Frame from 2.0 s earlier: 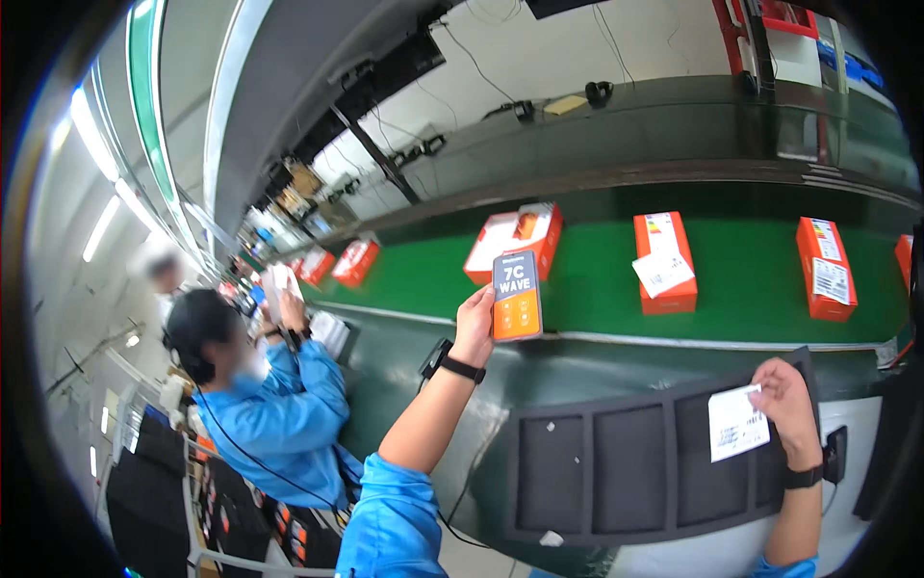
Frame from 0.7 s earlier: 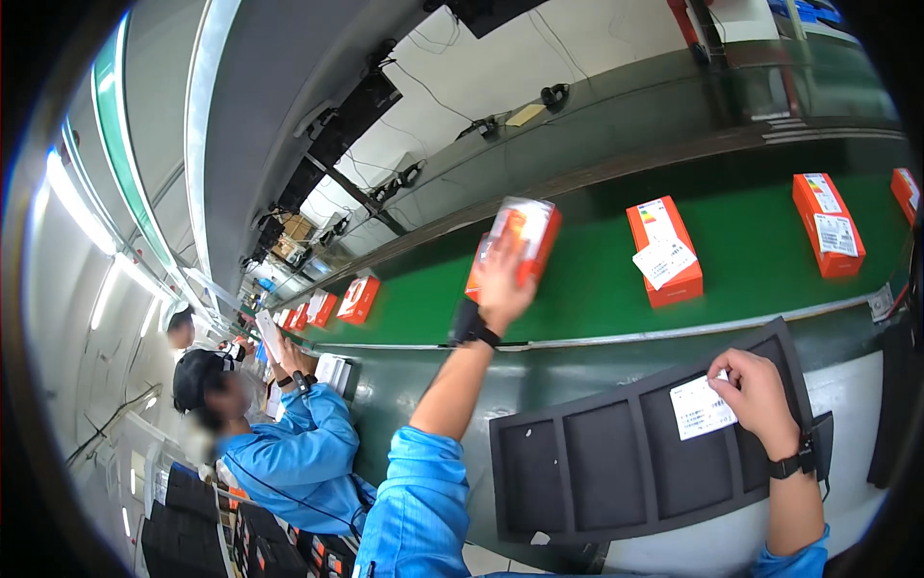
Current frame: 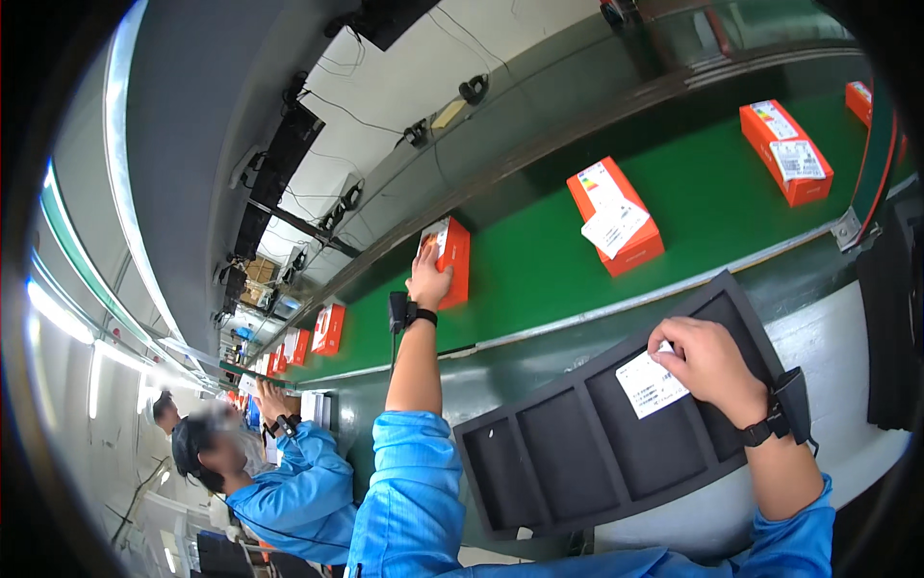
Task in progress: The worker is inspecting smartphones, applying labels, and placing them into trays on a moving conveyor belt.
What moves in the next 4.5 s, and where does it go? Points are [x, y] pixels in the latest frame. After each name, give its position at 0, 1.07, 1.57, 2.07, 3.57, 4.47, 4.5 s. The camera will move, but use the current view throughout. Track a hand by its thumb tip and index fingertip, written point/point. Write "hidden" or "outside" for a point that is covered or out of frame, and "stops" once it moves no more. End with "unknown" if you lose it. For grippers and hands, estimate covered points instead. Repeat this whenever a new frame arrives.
orange phone box: [448, 260] [492, 284] stops
white barcode label: [653, 380] [578, 355] [481, 302] stops
black foam tray: [614, 426] [614, 426] [529, 459] [535, 465] [729, 553] outside outside
7C Wave smartphone: hidden [914, 324] [914, 324] [914, 324] [914, 324] [874, 366] [880, 367]
left hand: [452, 269]/[434, 244] [565, 333]/[564, 323] [396, 279]/[391, 273] [421, 352]/[418, 345] [438, 401]/[442, 390] [821, 424]/[816, 366] [827, 430]/[811, 363]
right hand: [661, 357]/[663, 349] [629, 343]/[625, 315] [618, 334]/[615, 314] [677, 425]/[701, 403] outside unknown

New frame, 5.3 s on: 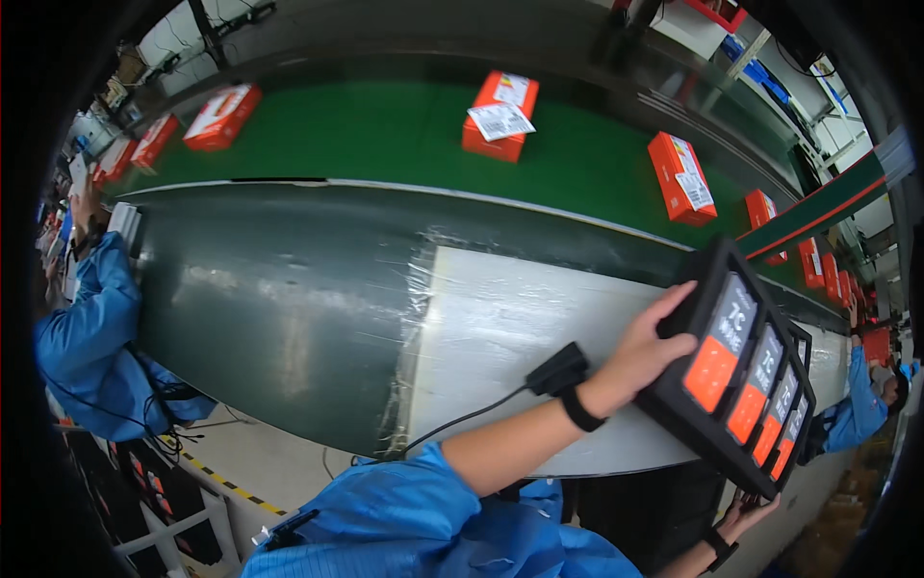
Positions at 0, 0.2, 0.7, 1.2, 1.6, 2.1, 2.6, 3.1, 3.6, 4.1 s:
black foam tray: [744, 376] [654, 362] [423, 293] stops
7C Wave smartphone: [720, 341] [591, 330] [283, 310] [322, 272] [323, 279] [213, 301] [211, 97] [254, 96] hidden hidden
7C Wave smartphone: [755, 384] [672, 372] [382, 290] stops
7C Wave smartphone: [775, 416] [718, 407] [466, 288] stops
7C Wave smartphone: [790, 438] [750, 432] [581, 278] stops
orange phone box: [222, 116] [222, 116] [222, 116] [222, 116] [222, 116] [222, 116] [222, 116] [222, 116] [288, 73] [274, 95]
white barcode label: hidden hidden hidden hidden hidden [317, 337] [298, 364] [283, 355] [288, 359] [290, 359]
left hand: [691, 341]/[691, 286] [527, 343]/[539, 272] [242, 347]/[228, 302] [358, 316]/[292, 258] [347, 321]/[276, 263] [200, 327]/[217, 288] [217, 118]/[184, 107] [262, 104]/[246, 103] [293, 92]/[286, 64] [273, 97]/[275, 73]
right hand: [780, 495]/[770, 483] [747, 490]/[738, 472] [697, 350]/[719, 312] [356, 248]/[355, 245] [402, 168]/[401, 172] [338, 338]/[323, 290] [310, 373]/[299, 335] [295, 359]/[294, 344] [288, 367]/[290, 347] [288, 364]/[288, 347]

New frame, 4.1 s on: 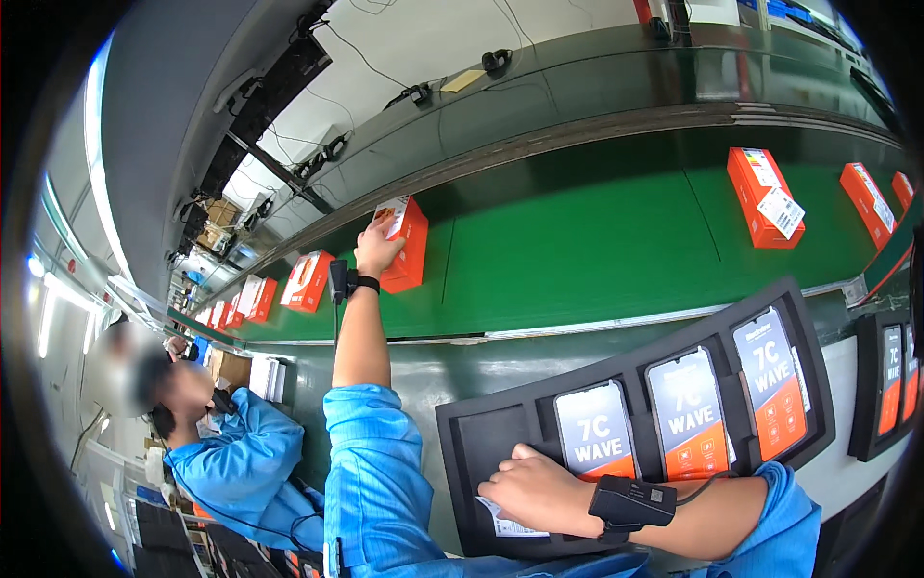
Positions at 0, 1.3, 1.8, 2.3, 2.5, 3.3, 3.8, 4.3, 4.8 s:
7C Wave smartphone: [595, 436] [595, 436] [595, 436] [595, 436] [581, 453] [419, 428] [426, 428] [431, 428] [326, 337]
orange phone box: [401, 243] [548, 298] stops
white barcode label: [511, 519] [577, 242] [509, 259] [538, 309] stops
white barcode label: hidden hidden hidden hidden hidden [593, 478] [592, 479] [591, 498] [482, 479]
left hand: [400, 243]/[390, 218] [522, 248]/[525, 234] [500, 261]/[501, 282] [528, 465]/[524, 441] [555, 462]/[568, 436] [397, 441]/[413, 418] [397, 440]/[412, 417] [397, 440]/[414, 417] [307, 339]/[318, 327]
right hand: [501, 513]/[499, 499] [588, 244]/[586, 229] [585, 249]/[576, 240] [551, 268]/[548, 264] [529, 279]/[519, 275] [603, 466]/[578, 437] [604, 475]/[572, 436] [594, 496]/[581, 466] [486, 468]/[492, 463]

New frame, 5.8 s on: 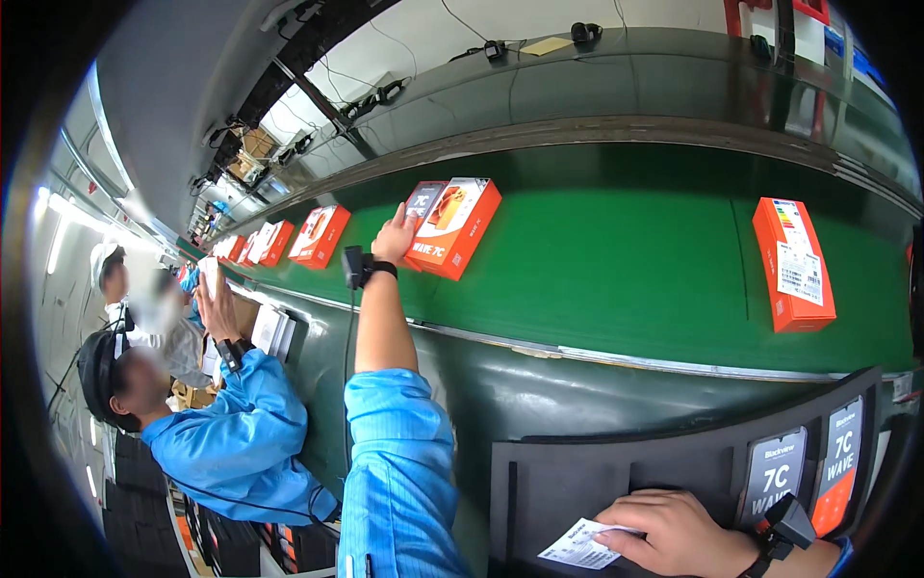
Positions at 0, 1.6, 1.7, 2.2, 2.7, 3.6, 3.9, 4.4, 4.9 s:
7C Wave smartphone: [771, 484] [771, 484] [771, 484] [771, 484] [771, 484] [771, 484] [771, 484] [771, 484] [764, 502]
orange phone box: [455, 224] hidden [489, 209] [714, 252] stops
white barcode label: [586, 545] hidden hidden [769, 300] [558, 228] [726, 330] stops
right hand: [607, 540]/[609, 526] [517, 519]/[518, 500] [548, 496]/[552, 477] [765, 294]/[754, 282] [731, 320]/[718, 313] [762, 290]/[752, 286] [710, 293]/[705, 297] [775, 361]/[769, 365] [796, 391]/[794, 394]

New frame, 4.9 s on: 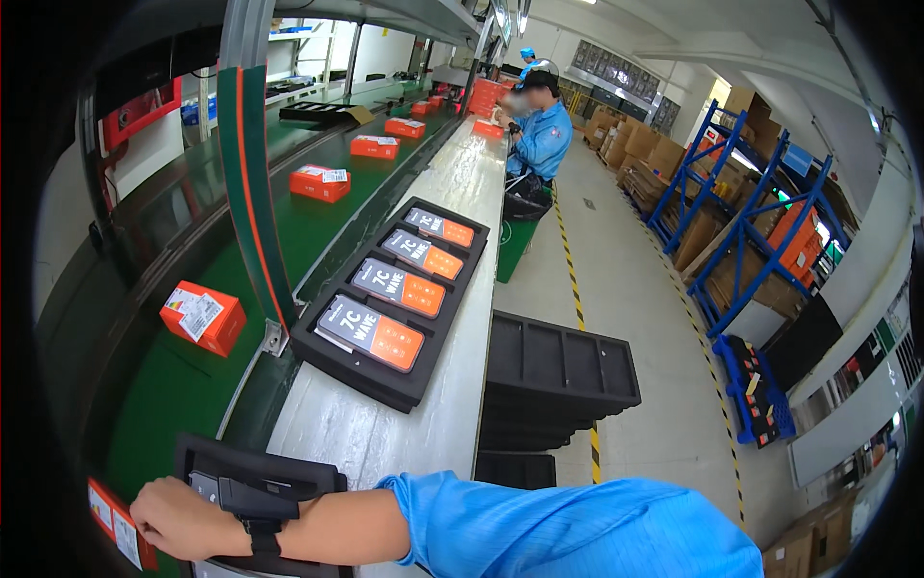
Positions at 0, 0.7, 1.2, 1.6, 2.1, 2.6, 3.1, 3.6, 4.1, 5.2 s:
right hand: [156, 530]/[159, 531] [159, 495]/[158, 493] outside outside outside outside outside unknown

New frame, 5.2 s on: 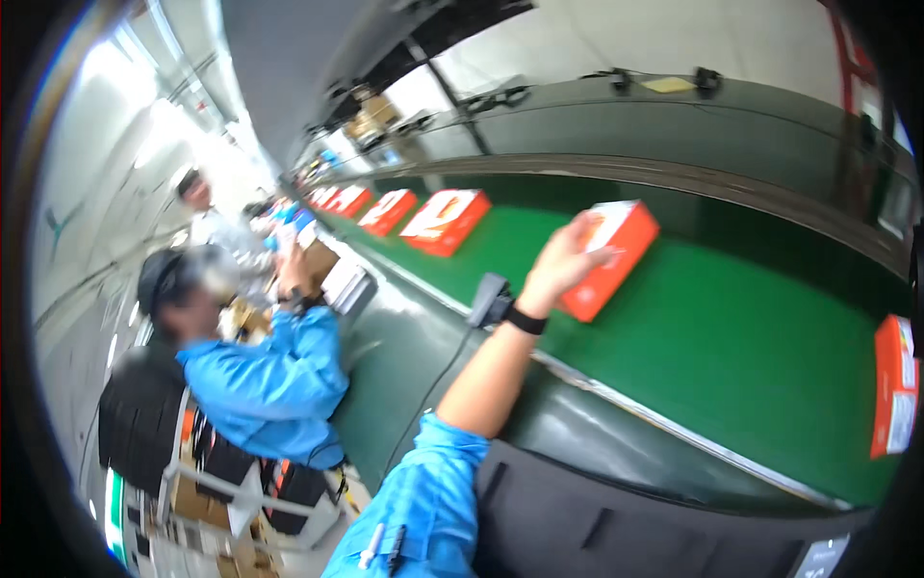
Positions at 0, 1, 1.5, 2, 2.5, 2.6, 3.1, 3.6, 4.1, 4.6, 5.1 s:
black foam tray: [650, 535] [650, 535] [650, 535] [650, 535] [650, 535] [650, 535] [650, 535] [650, 535] [607, 561] outside outside
7C Wave smartphone: [822, 559] [822, 559] [822, 559] [822, 559] [822, 559] [822, 559] [822, 559] [822, 559] [745, 553] outside [673, 443]
orange phone box: [606, 257] [655, 286] [660, 297] [702, 302] [686, 309] [696, 309] [732, 310] [745, 326] stops
white barcode label: hidden hidden [742, 321] [748, 327] [735, 331] [749, 336] [737, 331] [739, 351] stops
left hand: [614, 251]/[593, 213] [668, 282]/[657, 236] [694, 344]/[708, 299] [693, 373]/[716, 337] [682, 385]/[714, 330] [685, 387]/[721, 333] [667, 401]/[707, 354] [633, 365]/[667, 310] [364, 511]/[432, 518] outside [554, 510]/[614, 510]

